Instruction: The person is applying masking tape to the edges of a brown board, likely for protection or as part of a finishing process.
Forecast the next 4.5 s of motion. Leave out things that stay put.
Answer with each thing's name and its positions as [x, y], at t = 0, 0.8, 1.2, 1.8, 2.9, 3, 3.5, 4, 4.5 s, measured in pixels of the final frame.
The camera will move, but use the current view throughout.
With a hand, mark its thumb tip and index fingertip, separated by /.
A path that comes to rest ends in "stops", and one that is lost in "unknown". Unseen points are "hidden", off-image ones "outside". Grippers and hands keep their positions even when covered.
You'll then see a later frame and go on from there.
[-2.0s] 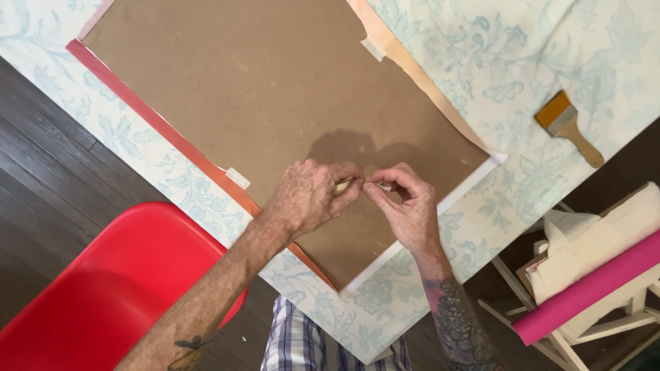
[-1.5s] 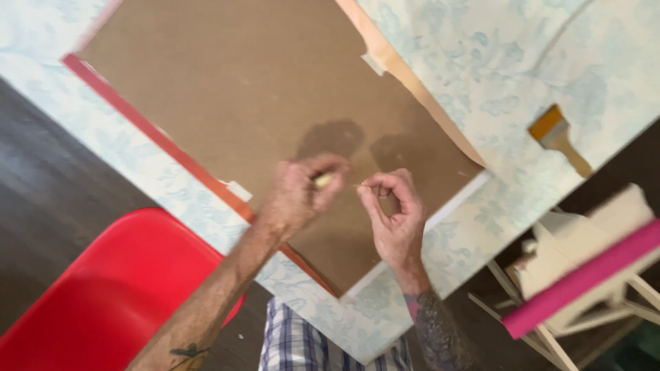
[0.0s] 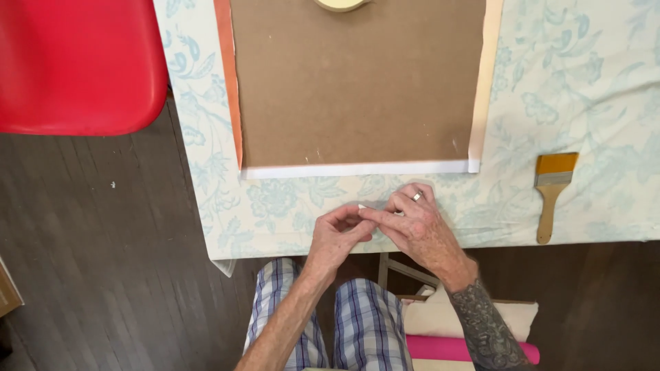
short piece of masking tape: [363, 208] [371, 205] [366, 197] [360, 187] [358, 173] stops
left hand: [381, 222]/[375, 213] [363, 203]/[355, 191] [360, 194]/[350, 186] [340, 174]/[341, 172] [343, 166]/[338, 167] [344, 166]/[338, 167] [340, 169]/[336, 169] [347, 179]/[351, 170] [343, 189]/[353, 175]
right hand: [376, 217]/[362, 210] [386, 208]/[384, 189] [373, 201]/[371, 202] [367, 187]/[373, 192] [365, 176]/[370, 184] stops

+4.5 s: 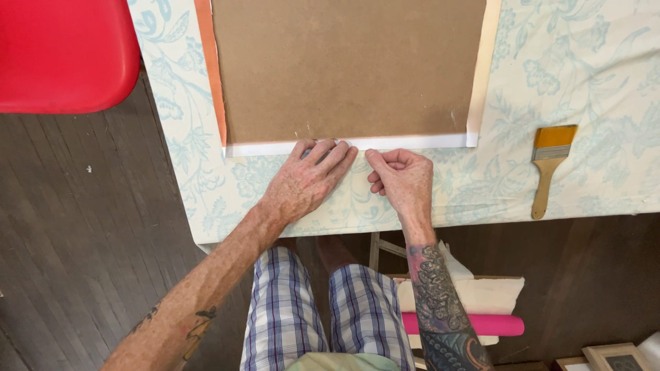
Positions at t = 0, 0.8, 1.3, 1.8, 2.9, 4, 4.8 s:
short piece of masking tape: [361, 153] [365, 152] [362, 152] [362, 150] [362, 149] [363, 135] [363, 124]
left hand: [340, 169]/[350, 155] [341, 171]/[352, 155] [346, 169]/[352, 155] [355, 160]/[356, 152] [350, 150]/[351, 147] [348, 140]/[350, 139] [346, 126]/[352, 120]
right hand: [366, 153]/[371, 163] [373, 148]/[385, 160] [371, 157]/[382, 158] [372, 151]/[370, 148] [369, 149]/[367, 142] [374, 137]/[379, 134] [370, 130]/[380, 128]

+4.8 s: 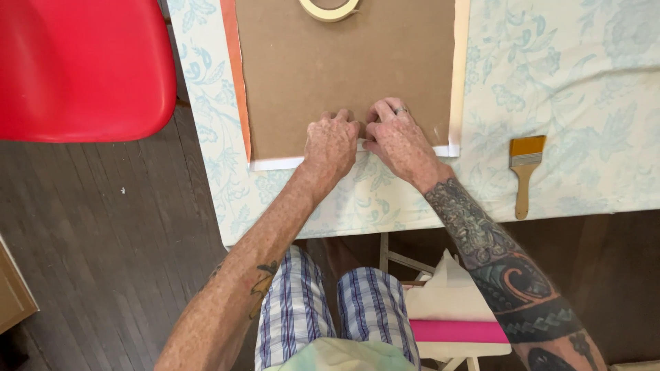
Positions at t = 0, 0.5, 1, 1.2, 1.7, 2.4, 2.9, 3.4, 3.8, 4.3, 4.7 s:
left hand: [347, 143]/[352, 138] [353, 140]/[352, 137] [358, 132]/[350, 133] [360, 120]/[351, 130] [350, 126]/[346, 134] [343, 134]/[331, 110] [358, 135]/[332, 114] [360, 138]/[328, 113] [353, 131]/[328, 119] [350, 126]/[328, 113] [350, 125]/[329, 109]
right hand: [366, 146]/[374, 143] [366, 144]/[375, 141] [369, 142]/[376, 140] [372, 139]/[380, 135] [369, 142]/[377, 135] [374, 138]/[379, 125] [375, 137]/[382, 128] [374, 138]/[382, 127] [379, 135]/[384, 126] [366, 132]/[372, 136] [359, 134]/[366, 139]

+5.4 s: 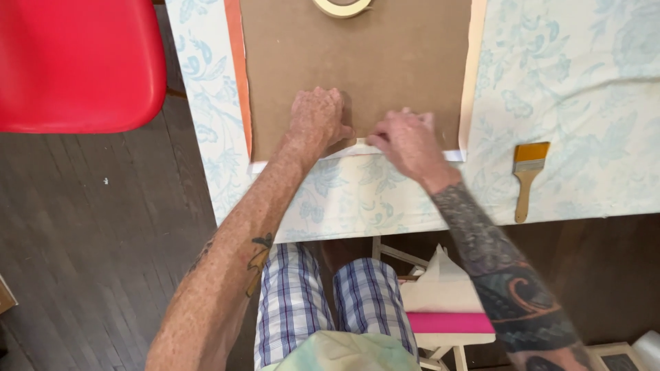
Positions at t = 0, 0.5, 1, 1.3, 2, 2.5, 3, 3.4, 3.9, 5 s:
brown board with orange-edged covering: [356, 74] [356, 74] [356, 74] [356, 74] [356, 74] [356, 74] [356, 74] [356, 74] outside outside
left hand: [351, 125]/[336, 113] [352, 125]/[338, 112] [350, 123]/[338, 111] [348, 124]/[337, 110] [350, 114]/[336, 120] [349, 111]/[338, 117] [346, 114]/[340, 122] [255, 101]/[237, 83] [255, 108]/[235, 97] [246, 109]/[236, 99]
right hand: [370, 143]/[376, 148] [361, 148]/[367, 151] [376, 145]/[383, 150] [375, 140]/[381, 144] [361, 141]/[367, 145] [398, 111]/[396, 110] [405, 84]/[418, 71] [465, 81]/[489, 79] [464, 91]/[478, 86] [463, 94]/[472, 88]

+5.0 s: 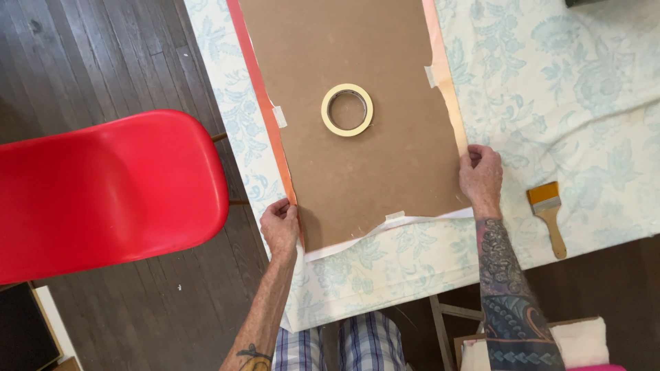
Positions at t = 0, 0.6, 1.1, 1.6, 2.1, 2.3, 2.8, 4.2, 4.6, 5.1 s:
roll of masking tape: [346, 110] [325, 133] [307, 149] [282, 129] [296, 100] [310, 93] [344, 84] [342, 70] stops
brown board with orange-edged covering: [353, 113] [333, 124] [320, 136] [303, 124] [321, 94] [337, 90] [367, 91] [358, 89] stops
short piece of masking tape: [395, 216] [354, 242] [294, 260] [222, 226] [210, 172] [214, 154] [241, 140] [246, 127] stops
left hand: [296, 209]/[286, 203] [256, 219]/[254, 212] [218, 202]/[218, 196] [179, 136]/[182, 130] [186, 74]/[190, 73] [203, 51]/[208, 48] [243, 35]/[248, 34] [189, 30]/[202, 8] unknown
right hand: [464, 156]/[471, 149] [429, 200]/[440, 192] [371, 249]/[392, 242] [300, 256]/[323, 247] [267, 229]/[295, 228] [267, 213]/[294, 218] [291, 203]/[314, 210] [272, 215]/[294, 213] unknown

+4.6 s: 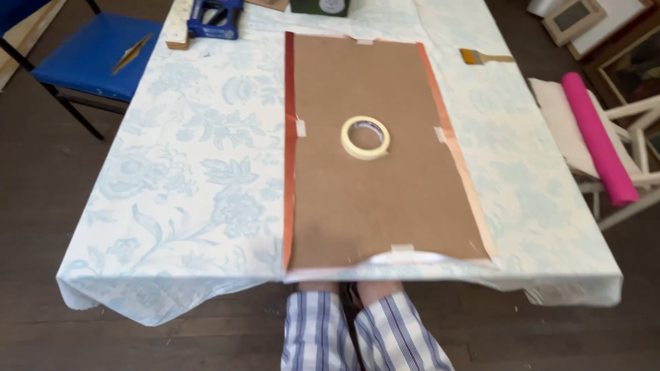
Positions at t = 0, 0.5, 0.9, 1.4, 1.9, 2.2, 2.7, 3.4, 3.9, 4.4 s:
roll of masking tape: [365, 137] [365, 137] [365, 137] [365, 137] [365, 137] [365, 137] [365, 137] [365, 137] [364, 152] [379, 163]
brown board with orange-edged covering: [369, 139] [369, 139] [369, 139] [369, 139] [370, 158] [369, 157] [370, 148] stops

